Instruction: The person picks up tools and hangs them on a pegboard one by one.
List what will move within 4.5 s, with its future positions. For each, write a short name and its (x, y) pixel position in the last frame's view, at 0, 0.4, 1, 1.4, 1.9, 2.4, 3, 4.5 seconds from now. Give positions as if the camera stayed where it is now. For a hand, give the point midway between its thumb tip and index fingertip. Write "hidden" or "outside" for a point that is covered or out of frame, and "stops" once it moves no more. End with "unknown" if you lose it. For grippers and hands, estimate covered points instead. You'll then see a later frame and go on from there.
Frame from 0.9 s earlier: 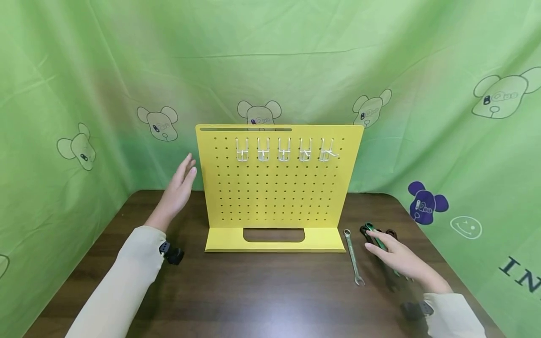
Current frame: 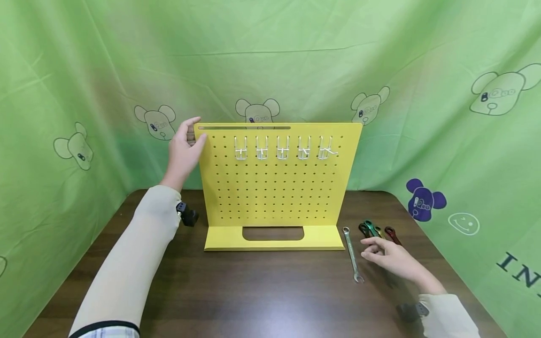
silver wrench: (352, 254) (352, 254) (351, 253) (352, 254) (354, 254) (356, 247) (323, 231) (251, 187)
right hand: (375, 248) (372, 253) (366, 258) (369, 262) (367, 257) (367, 249) (335, 233) (263, 192)

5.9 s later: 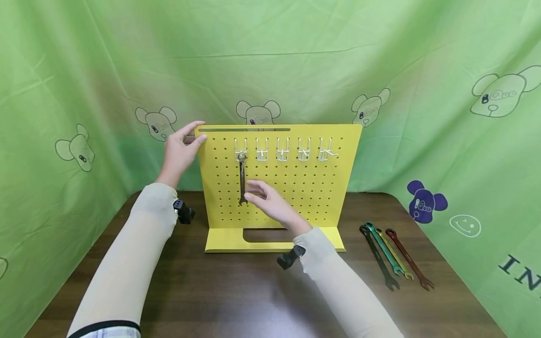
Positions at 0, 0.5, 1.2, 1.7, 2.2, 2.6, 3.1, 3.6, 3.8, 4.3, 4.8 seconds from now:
right hand: (260, 188) (273, 199) (307, 213) (346, 225) (378, 237) (391, 249) (390, 251) stops

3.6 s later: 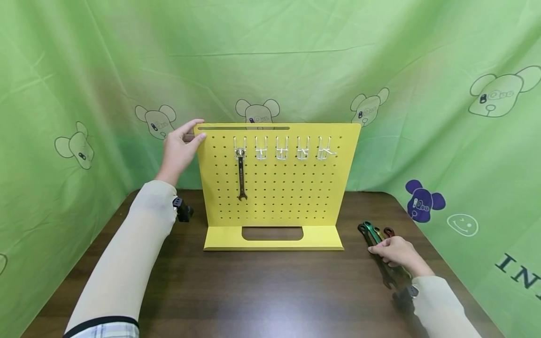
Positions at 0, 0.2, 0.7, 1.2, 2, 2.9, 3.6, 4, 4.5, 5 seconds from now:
black wrench: (376, 254) (376, 254) (375, 254) (378, 255) (377, 251) (349, 232) (303, 211) (281, 196) (271, 188) (268, 189)
right hand: (387, 252) (387, 252) (387, 252) (387, 252) (386, 248) (358, 226) (314, 207) (293, 193) (282, 185) (280, 186)

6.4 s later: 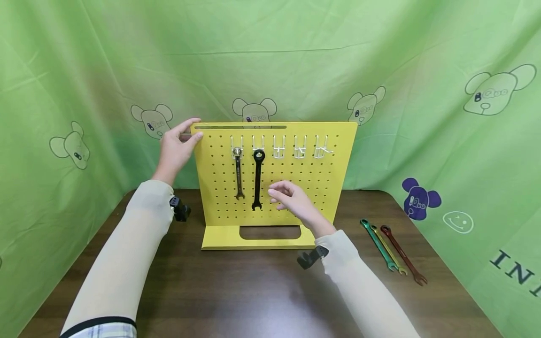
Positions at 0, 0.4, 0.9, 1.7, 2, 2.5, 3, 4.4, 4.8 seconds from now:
green wrench: (378, 245) (378, 245) (378, 245) (378, 245) (378, 245) (378, 245) (377, 244) (377, 235) (366, 226)
right hand: (284, 190) (295, 202) (316, 212) (383, 234) (392, 239) (391, 239) (388, 243) (385, 232) (374, 223)

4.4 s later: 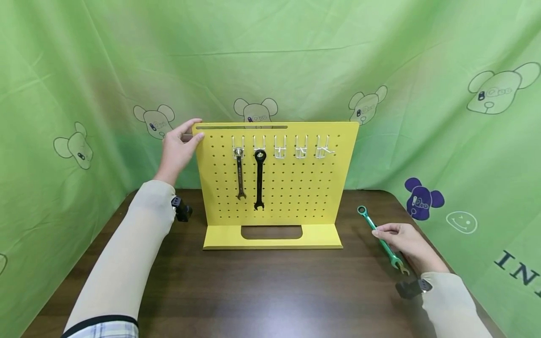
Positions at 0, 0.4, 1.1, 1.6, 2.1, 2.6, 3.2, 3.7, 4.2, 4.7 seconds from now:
green wrench: (379, 236) (368, 226) (323, 209) (294, 186) (287, 183) (282, 180) (280, 177) stops
right hand: (387, 233) (377, 223) (334, 206) (306, 185) (299, 181) (295, 179) (294, 177) (301, 185) (314, 196) (347, 214)

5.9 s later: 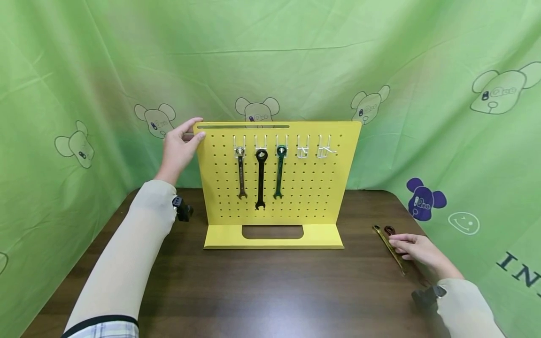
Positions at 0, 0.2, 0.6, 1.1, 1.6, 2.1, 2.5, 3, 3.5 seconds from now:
gold wrench: (390, 250) (390, 250) (390, 249) (389, 248) (393, 249) (394, 250) (395, 249) (388, 236) (375, 225)
right hand: (405, 240) (405, 240) (402, 242) (401, 246) (401, 246) (400, 245) (401, 242) (394, 230) (383, 218)

